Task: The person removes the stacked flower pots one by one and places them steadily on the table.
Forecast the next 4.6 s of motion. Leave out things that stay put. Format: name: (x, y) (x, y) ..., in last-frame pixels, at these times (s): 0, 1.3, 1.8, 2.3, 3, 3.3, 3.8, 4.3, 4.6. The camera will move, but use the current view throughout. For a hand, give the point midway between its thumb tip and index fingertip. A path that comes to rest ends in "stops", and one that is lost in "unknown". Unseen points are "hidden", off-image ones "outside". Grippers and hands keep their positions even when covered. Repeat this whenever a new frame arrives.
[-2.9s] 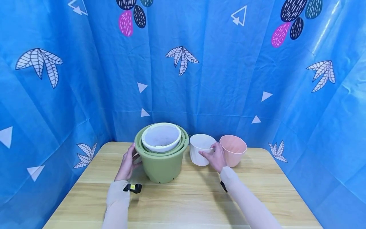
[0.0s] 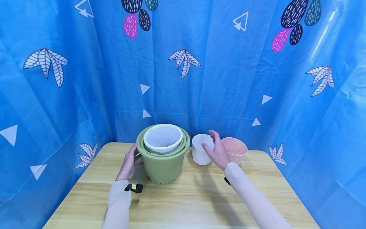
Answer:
right hand: (203, 137) (175, 140) (172, 144) (170, 146) (171, 146) (172, 145) (172, 143) (173, 139) (173, 136)

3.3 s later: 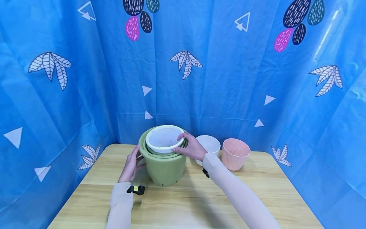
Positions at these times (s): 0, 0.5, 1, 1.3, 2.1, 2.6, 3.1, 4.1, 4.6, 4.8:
white round-rimmed flower pot: (165, 141) (165, 140) (165, 137) (166, 137) (166, 134) (167, 133) (168, 131) (170, 128) (173, 127) (175, 127)
right hand: (173, 146) (174, 144) (174, 140) (175, 137) (177, 133) (178, 131) (179, 129) (181, 125) (185, 123) (187, 123)

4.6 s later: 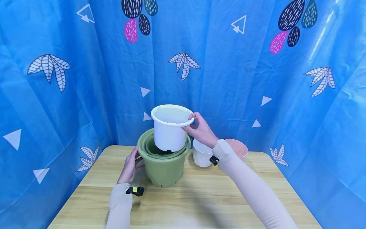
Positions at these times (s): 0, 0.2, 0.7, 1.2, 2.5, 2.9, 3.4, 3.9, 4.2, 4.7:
white round-rimmed flower pot: (172, 128) (173, 128) (179, 128) (185, 129) (201, 131) (205, 132) (210, 134) (213, 138) (215, 141) (218, 146)
right hand: (184, 124) (186, 124) (191, 124) (197, 125) (213, 129) (218, 131) (224, 133) (227, 136) (228, 140) (231, 145)

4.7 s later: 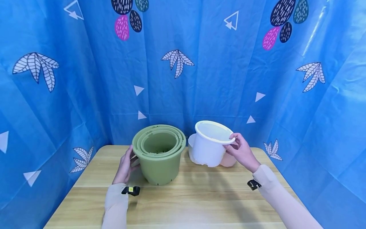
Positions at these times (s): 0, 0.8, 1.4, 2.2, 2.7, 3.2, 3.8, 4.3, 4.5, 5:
white round-rimmed flower pot: (212, 143) (219, 150) (221, 162) (232, 170) (238, 171) stops
right hand: (225, 142) (232, 150) (235, 162) (245, 173) (252, 176) (254, 178) (253, 178) (253, 177) (253, 177) (254, 173)

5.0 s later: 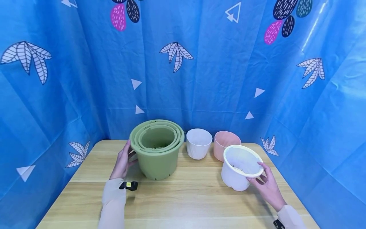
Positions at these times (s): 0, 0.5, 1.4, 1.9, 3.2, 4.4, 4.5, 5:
right hand: (252, 169) (257, 162) (220, 131) (190, 134) (168, 143) (171, 144) (169, 142) (161, 148)

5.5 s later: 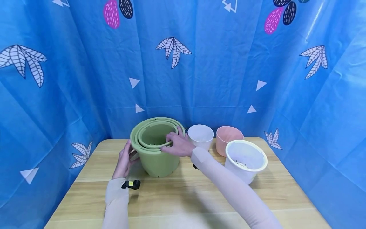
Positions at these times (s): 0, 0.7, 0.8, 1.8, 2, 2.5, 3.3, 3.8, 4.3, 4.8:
right hand: (162, 148) (164, 144) (166, 143) (169, 144) (171, 145) (168, 142) (166, 133) (168, 131) (169, 128) (169, 126)

